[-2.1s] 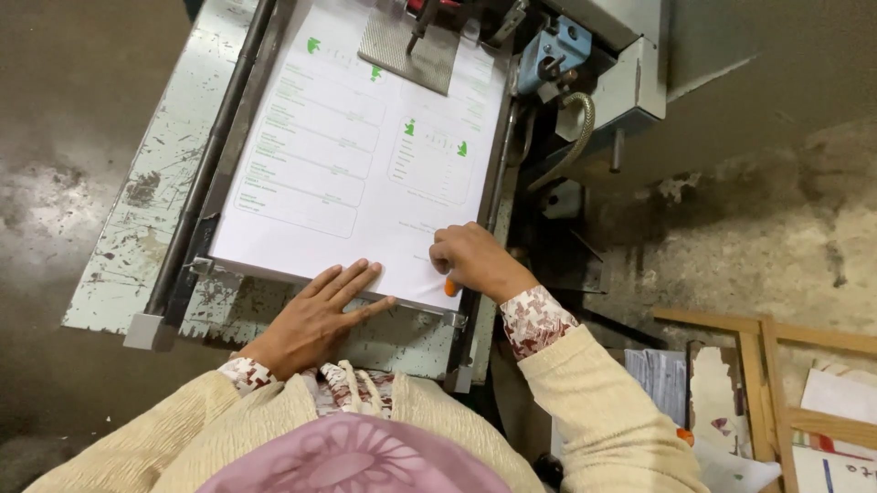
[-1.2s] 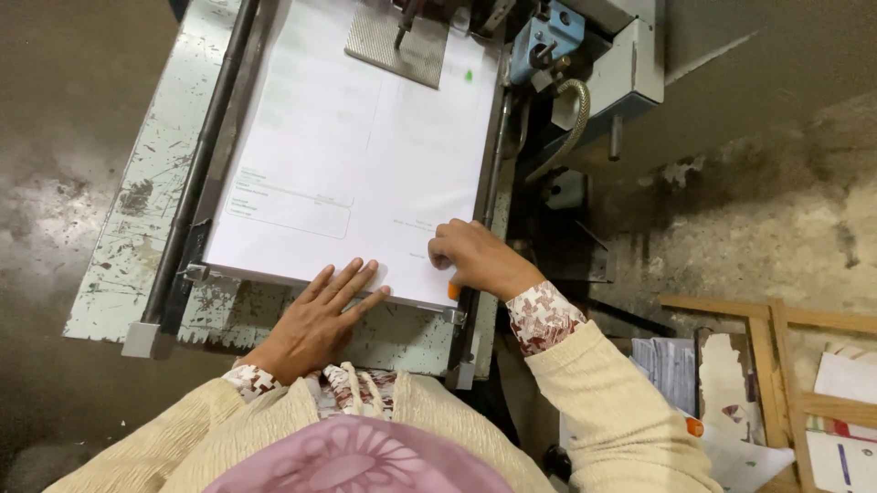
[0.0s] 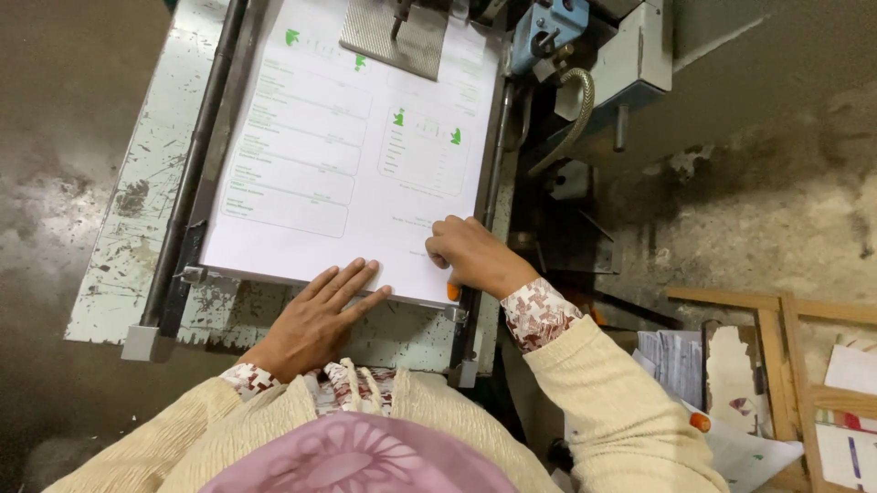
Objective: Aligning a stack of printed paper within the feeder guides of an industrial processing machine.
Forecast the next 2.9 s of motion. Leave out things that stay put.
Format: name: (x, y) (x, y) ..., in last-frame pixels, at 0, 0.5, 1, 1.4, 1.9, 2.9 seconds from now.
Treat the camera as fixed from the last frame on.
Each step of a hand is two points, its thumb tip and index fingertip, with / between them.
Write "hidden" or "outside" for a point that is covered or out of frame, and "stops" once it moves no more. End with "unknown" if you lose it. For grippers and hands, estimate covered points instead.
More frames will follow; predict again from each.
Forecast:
right hand: (452, 294)/(449, 268) (452, 290)/(452, 268) (448, 277)/(450, 265) (453, 295)/(450, 268) (449, 284)/(452, 264) (450, 279)/(454, 269)

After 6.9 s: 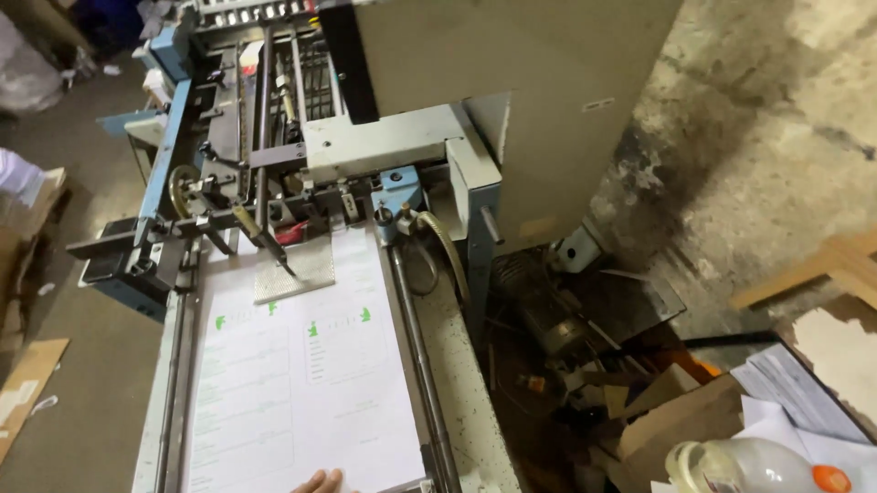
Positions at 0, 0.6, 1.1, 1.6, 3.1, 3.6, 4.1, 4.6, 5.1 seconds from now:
stack of white paper with green print: hidden hidden (273, 412) (252, 477) (271, 416) (269, 411) (264, 417) stops

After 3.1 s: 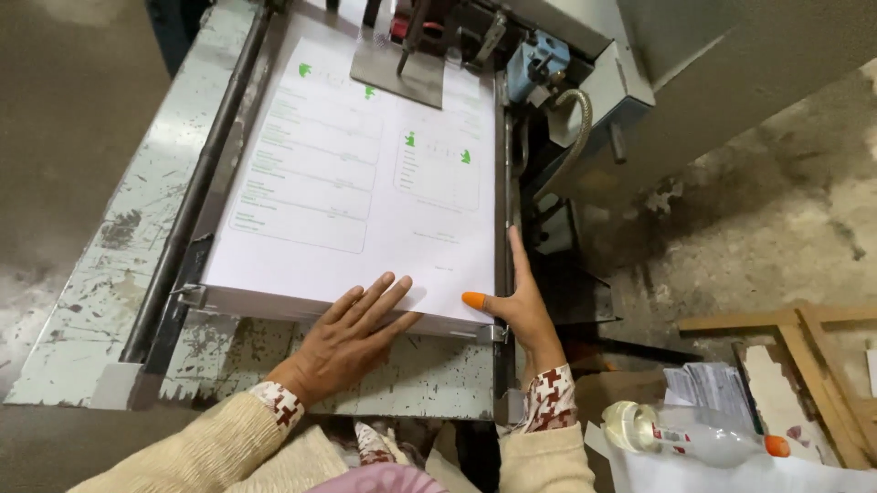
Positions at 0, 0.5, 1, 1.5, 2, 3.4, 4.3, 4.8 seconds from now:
right hand: (454, 294)/(512, 223) (454, 307)/(517, 230) (456, 293)/(517, 228) (474, 303)/(516, 235) (462, 297)/(521, 233) (470, 302)/(519, 236) (472, 308)/(517, 241) (461, 300)/(521, 237)

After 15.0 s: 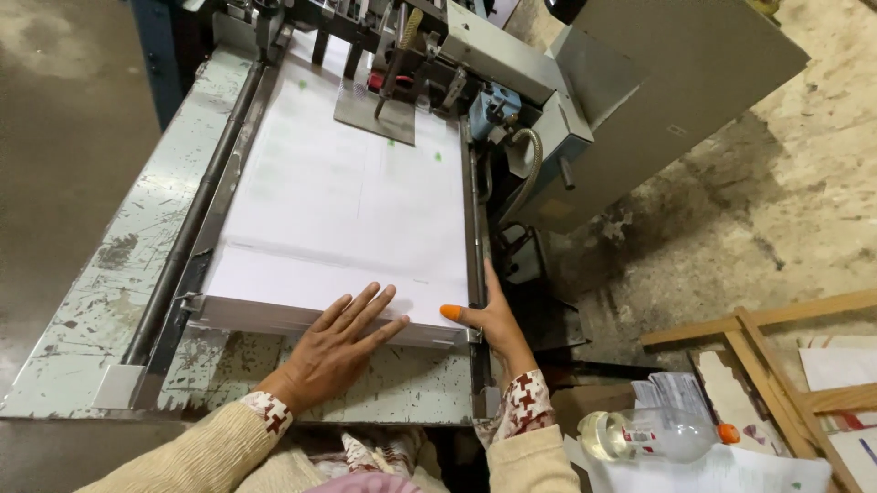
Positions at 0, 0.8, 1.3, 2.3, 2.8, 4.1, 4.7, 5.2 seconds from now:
right hand: (444, 308)/(485, 257) (437, 303)/(489, 257) (448, 312)/(483, 258) (442, 310)/(477, 259) (436, 303)/(485, 258) (426, 309)/(482, 252) (438, 312)/(481, 260) (424, 306)/(478, 252)

